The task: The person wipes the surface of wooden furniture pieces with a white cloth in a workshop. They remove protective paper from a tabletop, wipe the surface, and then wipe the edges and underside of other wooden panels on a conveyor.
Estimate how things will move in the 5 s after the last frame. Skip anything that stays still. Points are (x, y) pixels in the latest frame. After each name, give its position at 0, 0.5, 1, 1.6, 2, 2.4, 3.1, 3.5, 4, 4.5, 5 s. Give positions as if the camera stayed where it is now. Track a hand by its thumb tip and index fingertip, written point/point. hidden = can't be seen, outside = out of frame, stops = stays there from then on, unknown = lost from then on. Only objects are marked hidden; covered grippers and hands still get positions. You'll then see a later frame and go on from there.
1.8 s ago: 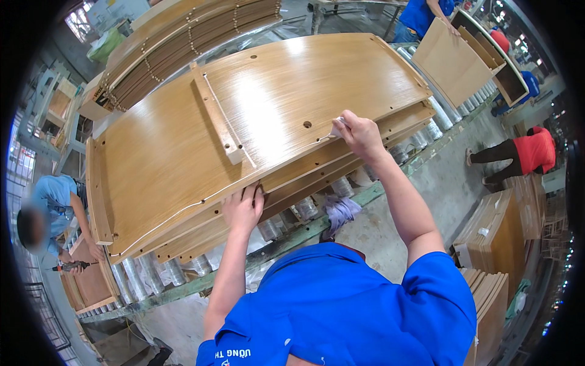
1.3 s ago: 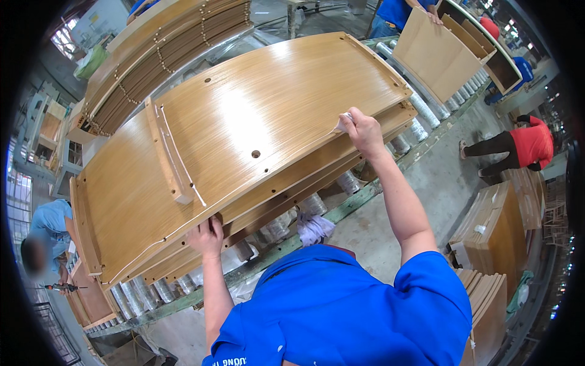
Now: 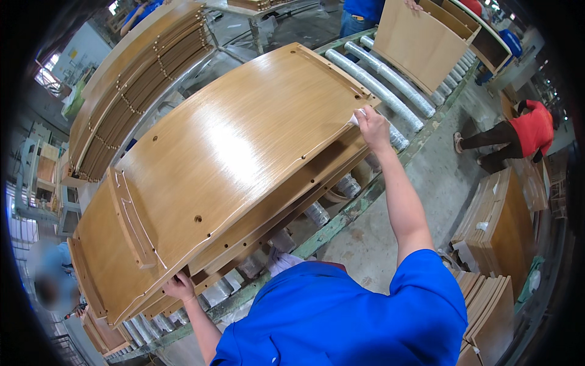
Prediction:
small white glue bag: (357, 117) (378, 102) (382, 99) (349, 192) (322, 245) (305, 276) (302, 277) (304, 279) stops
lavender rag: (283, 264) (283, 264) (283, 264) (283, 264) (283, 264) (287, 271) (285, 276) (286, 278) (284, 283) (284, 284) (284, 290)
left hand: (174, 268)/(168, 264) (174, 266)/(167, 265) (172, 267)/(166, 265) (269, 275)/(267, 274) (284, 282)/(282, 281) (280, 277)/(288, 274) (290, 277)/(294, 276) (289, 275)/(292, 272) (288, 277)/(292, 273) (289, 276)/(285, 274) (285, 277)/(290, 272)
right hand: (356, 110)/(361, 114) (378, 95)/(383, 100) (382, 90)/(386, 94) (354, 181)/(353, 195) (324, 238)/(323, 244) (304, 271)/(305, 276) (301, 273)/(299, 276) (304, 273)/(301, 276) (307, 274)/(304, 277) stops

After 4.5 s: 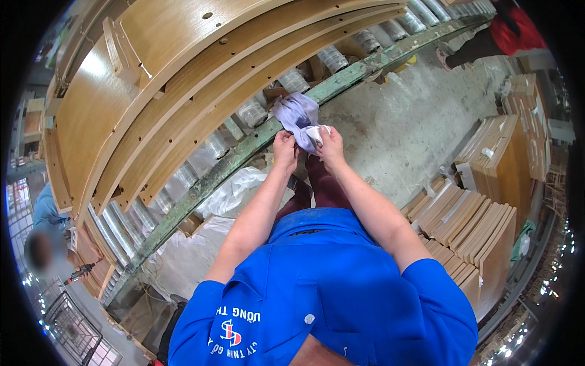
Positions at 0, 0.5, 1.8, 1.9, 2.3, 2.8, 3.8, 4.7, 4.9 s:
small white glue bag: (316, 135) (317, 136) (458, 144) (461, 152) (489, 151) (514, 114) (537, 98) (548, 107) (549, 111)
lavender rag: (297, 117) (298, 121) (407, 137) (407, 137) hidden hidden hidden hidden hidden
left hand: (296, 132)/(291, 130) (293, 132)/(299, 127) (452, 150)/(443, 149) (455, 154)/(446, 149) (487, 147)/(478, 153) (511, 110)/(507, 106) (536, 98)/(534, 98) (547, 104)/(545, 104) (548, 107)/(547, 109)
right hand: (321, 125)/(316, 129) (325, 126)/(317, 131) (462, 147)/(460, 139) (464, 159)/(461, 152) (488, 153)/(486, 151) (514, 118)/(512, 115) (538, 100)/(537, 96) (549, 105)/(548, 106) (549, 110)/(548, 109)

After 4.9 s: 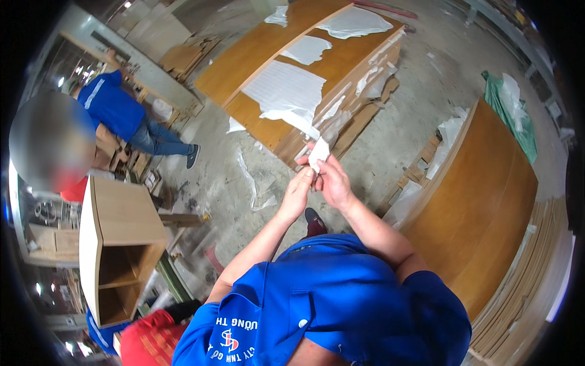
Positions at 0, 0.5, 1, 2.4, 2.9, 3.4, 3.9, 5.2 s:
small white glue bag: (318, 154) (341, 92) (386, 47) (337, 25) (336, 25) (339, 25) (340, 26) (353, 31)
long flat varnished wooden panel: (261, 46) (261, 46) (261, 46) (261, 46) (261, 46) (261, 46) (261, 46) (297, 50)
left hand: (311, 171)/(321, 179) (341, 105)/(345, 110) (354, 84)/(351, 91) (284, 20)/(278, 21) (273, 18)/(269, 22) (293, 30)/(276, 31) (242, 3)/(233, 8) (299, 103)/(293, 109)
right hand: (320, 162)/(309, 148) (340, 95)/(330, 85) (384, 51)/(379, 45) (337, 26)/(332, 26) (337, 25)/(332, 25) (340, 25)/(335, 25) (340, 26)/(335, 26) (350, 26)/(346, 26)

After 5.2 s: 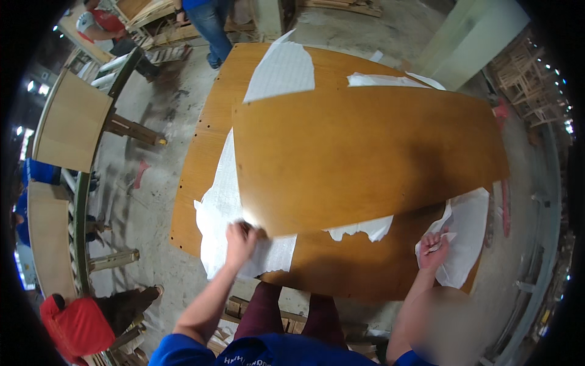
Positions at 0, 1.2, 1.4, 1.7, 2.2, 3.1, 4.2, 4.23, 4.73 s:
small white glue bag: (437, 242) (377, 317) (350, 323) (350, 329) (322, 320) (219, 268) (164, 294) (164, 294) (158, 277)
long flat varnished wooden panel: (370, 154) (399, 170) (384, 181) (356, 197) (303, 205) (259, 219) stops
left hand: (254, 231)/(245, 226) (348, 301)/(348, 297) (326, 296)/(326, 286) (267, 305)/(271, 296) (155, 277)/(163, 277) (214, 327)/(216, 327) (207, 329)/(213, 330) stops
right hand: (444, 233)/(444, 225) (379, 311)/(375, 306) (352, 316)/(347, 310) (349, 325)/(346, 322) (323, 320)/(323, 314) (217, 263)/(213, 258) (160, 296)/(164, 289) (160, 296)/(164, 289) (154, 278)/(158, 272)

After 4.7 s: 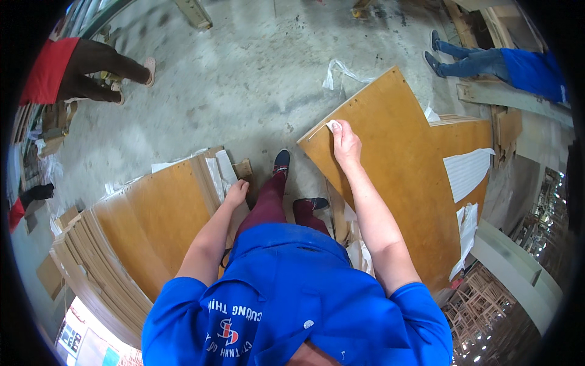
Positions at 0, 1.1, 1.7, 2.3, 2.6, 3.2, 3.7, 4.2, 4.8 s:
small white glue bag: (334, 126) (378, 91) (395, 77) (406, 87) (407, 88) (430, 136) (435, 151) (446, 179) (450, 196)
left hand: (249, 181)/(248, 184) (251, 169)/(251, 175) (253, 164)/(253, 170) (255, 161)/(254, 167) (258, 157)/(257, 164) (273, 169)/(267, 174) (315, 209)/(305, 206) (397, 210)/(394, 206) (428, 217)/(435, 208)
right hand: (335, 124)/(336, 121) (383, 88)/(382, 90) (399, 74)/(399, 78) (411, 84)/(409, 88) (412, 85)/(410, 90) (435, 135)/(431, 137) (440, 151)/(435, 153) (450, 180)/(445, 181) (454, 198)/(449, 199)

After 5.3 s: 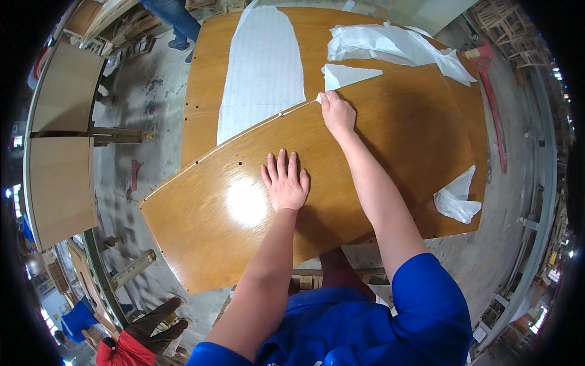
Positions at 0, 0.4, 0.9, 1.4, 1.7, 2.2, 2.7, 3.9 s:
small white glue bag: (321, 98) (371, 83) (382, 80) (419, 72) (432, 70) (436, 68) (437, 71) (458, 117)
left hand: (304, 171)/(293, 153) (301, 173)/(291, 155) (298, 174)/(289, 155) (296, 175)/(285, 156) (296, 176)/(285, 157) (294, 176)/(283, 158) (293, 176)/(282, 158) (293, 171)/(282, 154)
right hand: (322, 93)/(326, 98) (373, 79)/(374, 83) (385, 76)/(386, 82) (422, 67)/(421, 73) (435, 65)/(434, 72) (439, 64)/(438, 71) (442, 68)/(440, 75) (463, 115)/(459, 121)

